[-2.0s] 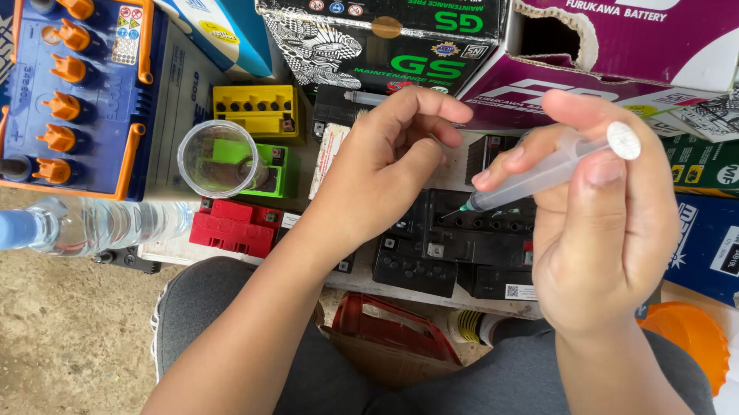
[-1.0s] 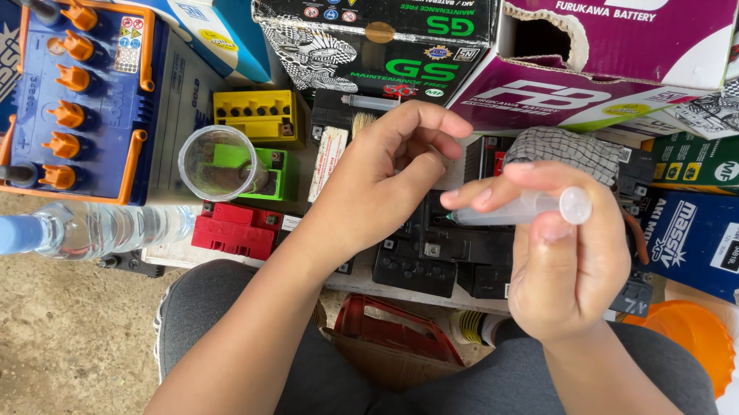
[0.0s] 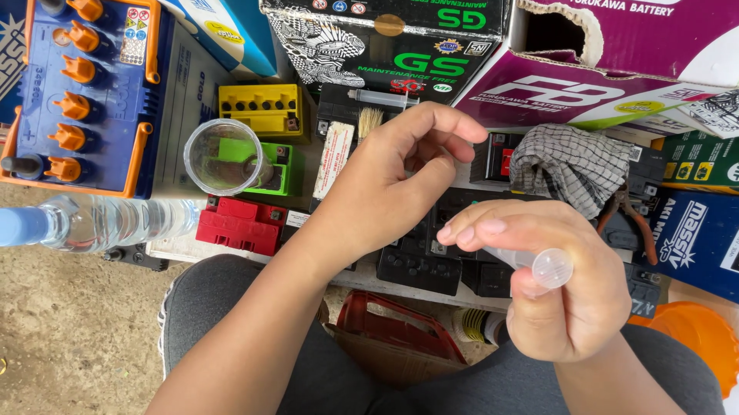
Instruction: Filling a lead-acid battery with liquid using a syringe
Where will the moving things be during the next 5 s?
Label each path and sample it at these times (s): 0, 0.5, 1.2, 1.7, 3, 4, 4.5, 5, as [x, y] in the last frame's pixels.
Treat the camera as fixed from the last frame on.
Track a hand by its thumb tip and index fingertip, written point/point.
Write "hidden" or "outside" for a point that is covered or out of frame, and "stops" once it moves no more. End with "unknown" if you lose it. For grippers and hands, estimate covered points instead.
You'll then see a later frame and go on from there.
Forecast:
large clear syringe with green needle hub: [513, 256] [506, 278] [505, 249] [501, 256] [539, 262] [524, 248] [489, 235] [492, 195]
left hand: [439, 162]/[478, 140] [441, 164]/[477, 141] [452, 183]/[493, 165] [443, 239]/[500, 218] [435, 269]/[462, 183] [430, 263]/[465, 181] stops
right hand: [529, 266]/[493, 231] [519, 290]/[480, 253] [529, 274]/[518, 241] [524, 279]/[509, 255] [574, 287]/[561, 252] [554, 270]/[534, 232] [506, 250]/[483, 202] [512, 194]/[501, 136]

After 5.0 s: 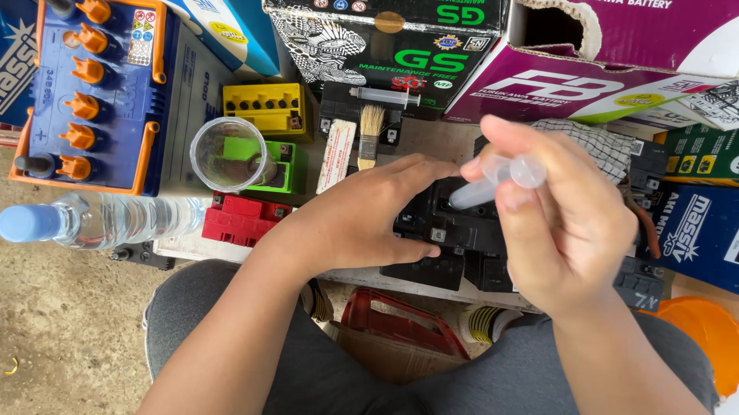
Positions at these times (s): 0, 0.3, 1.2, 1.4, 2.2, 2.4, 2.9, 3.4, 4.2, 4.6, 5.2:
large clear syringe with green needle hub: [490, 184] [491, 192] [519, 231] [529, 243] [506, 232] [502, 230] [498, 216] [504, 210] [501, 169] [469, 181] [500, 253]
left hand: [433, 255]/[462, 174] [433, 257]/[460, 174] [432, 258]/[462, 173] [432, 257]/[464, 174] [436, 264]/[462, 180] [436, 264]/[461, 180] [435, 264]/[462, 182] [434, 263]/[462, 180] [435, 263]/[462, 179] [436, 263]/[450, 183] [435, 265]/[459, 178]
right hand: [509, 182]/[498, 127] [508, 198]/[491, 139] [544, 242]/[521, 219] [574, 267]/[558, 252] [532, 249]/[522, 218] [523, 248]/[518, 219] [518, 222]/[501, 191] [536, 218]/[532, 153] [535, 154]/[509, 111] [489, 174]/[459, 138] [520, 278]/[507, 254]

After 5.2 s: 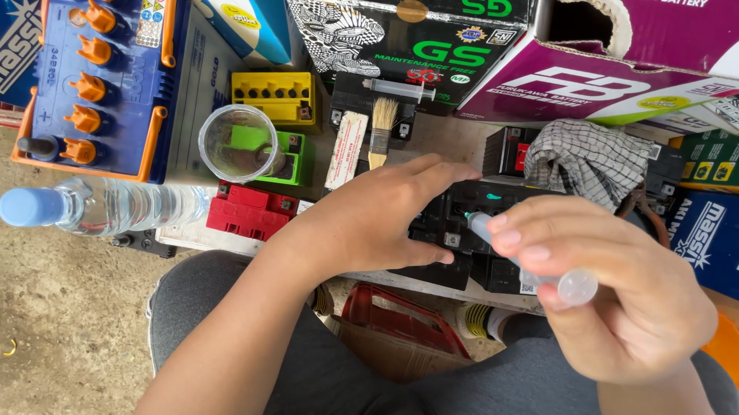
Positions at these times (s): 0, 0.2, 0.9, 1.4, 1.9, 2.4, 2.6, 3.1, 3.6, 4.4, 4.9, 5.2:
large clear syringe with green needle hub: [522, 256] [530, 257] [525, 249] [539, 213] [523, 183] [530, 166] [533, 156] [543, 152] [536, 156] [527, 168] [534, 163] [539, 161]
left hand: [446, 264]/[476, 175] [445, 263]/[477, 176] [444, 263]/[478, 178] [488, 241]/[516, 172] [501, 212]/[536, 172] [508, 202]/[534, 161] [514, 197]/[523, 168] [515, 195]/[528, 168] [512, 202]/[533, 170] [506, 208]/[520, 183] [507, 207]/[523, 175] [506, 209]/[522, 177]
right hand: [544, 282]/[530, 258] [565, 288]/[551, 266] [557, 275]/[549, 254] [566, 220]/[560, 195] [551, 180]/[527, 150] [565, 149]/[540, 121] [567, 134]/[543, 115] [587, 119]/[560, 105] [571, 124]/[553, 111] [561, 142]/[547, 125] [583, 123]/[558, 107] [591, 120]/[572, 106]

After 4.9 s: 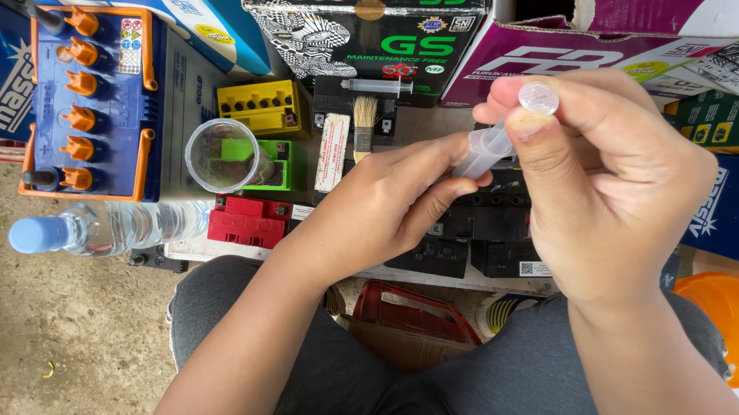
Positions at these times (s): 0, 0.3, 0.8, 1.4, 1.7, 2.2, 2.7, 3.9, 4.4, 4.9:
large clear syringe with green needle hub: [491, 143] [495, 140] [503, 136] [513, 132] [522, 133] [545, 129] [562, 130] [677, 151] [408, 241] [347, 244]
left hand: [470, 189]/[486, 156] [471, 191]/[486, 158] [473, 189]/[489, 164] [473, 192]/[489, 157] [476, 192]/[493, 158] [478, 194]/[499, 162] [482, 194]/[507, 163] [475, 283]/[459, 293] [331, 225]/[370, 204] [284, 213]/[334, 200]
right hand: [525, 99]/[507, 85] [533, 95]/[518, 83] [545, 84]/[529, 71] [568, 69]/[544, 51] [588, 63]/[557, 49] [623, 80]/[589, 59] [686, 89]/[640, 74] outside/[722, 92] [405, 260]/[405, 220] [393, 291]/[335, 199]

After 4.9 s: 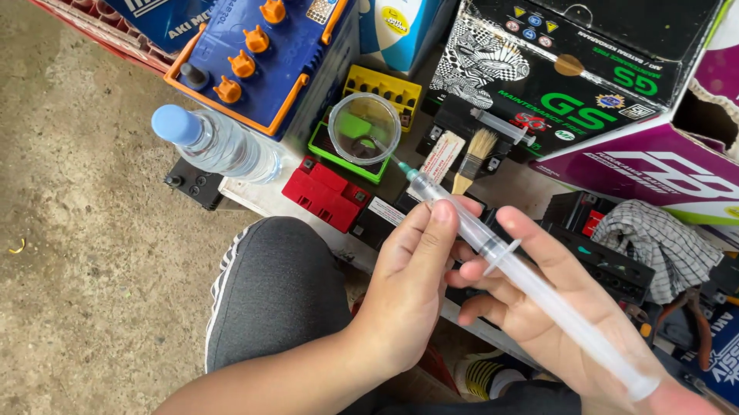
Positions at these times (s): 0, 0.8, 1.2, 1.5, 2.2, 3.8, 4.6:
large clear syringe with green needle hub: [510, 263] [483, 249] [479, 245] [476, 244] [459, 231] outside [698, 255]
left hand: [444, 210]/[480, 216] [422, 198]/[460, 206] [422, 196]/[460, 207] [424, 197]/[463, 205] [429, 203]/[464, 212] [553, 290]/[543, 314] [524, 244]/[529, 269]
right hand: [625, 329]/[508, 218] [618, 377]/[477, 220] [601, 370]/[477, 224] [595, 356]/[479, 224] [532, 312]/[483, 239] outside outside/[717, 205]

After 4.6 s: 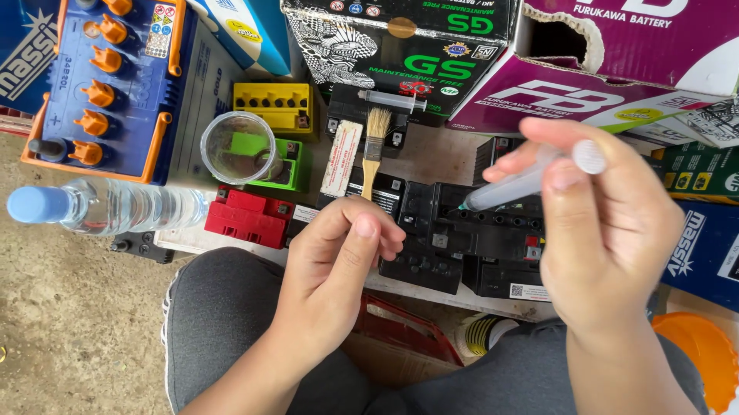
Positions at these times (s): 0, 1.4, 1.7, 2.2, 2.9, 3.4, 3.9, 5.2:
large clear syringe with green needle hub: [525, 182] [446, 213] [456, 235] [492, 210] [505, 233] [511, 189] [525, 210] [529, 159]
left hand: [369, 222]/[393, 242] [396, 214]/[406, 197] [398, 215]/[408, 200] [407, 213]/[422, 195] [462, 141]/[492, 134] [456, 140]/[482, 133] [457, 148]/[480, 139] [486, 189]/[511, 178]
right hand: [557, 162]/[533, 128] [451, 229]/[416, 176] [461, 253]/[423, 208] [503, 223]/[466, 179] [522, 248]/[510, 214] [535, 191]/[524, 144] [580, 219]/[570, 185] [555, 143]/[533, 110]

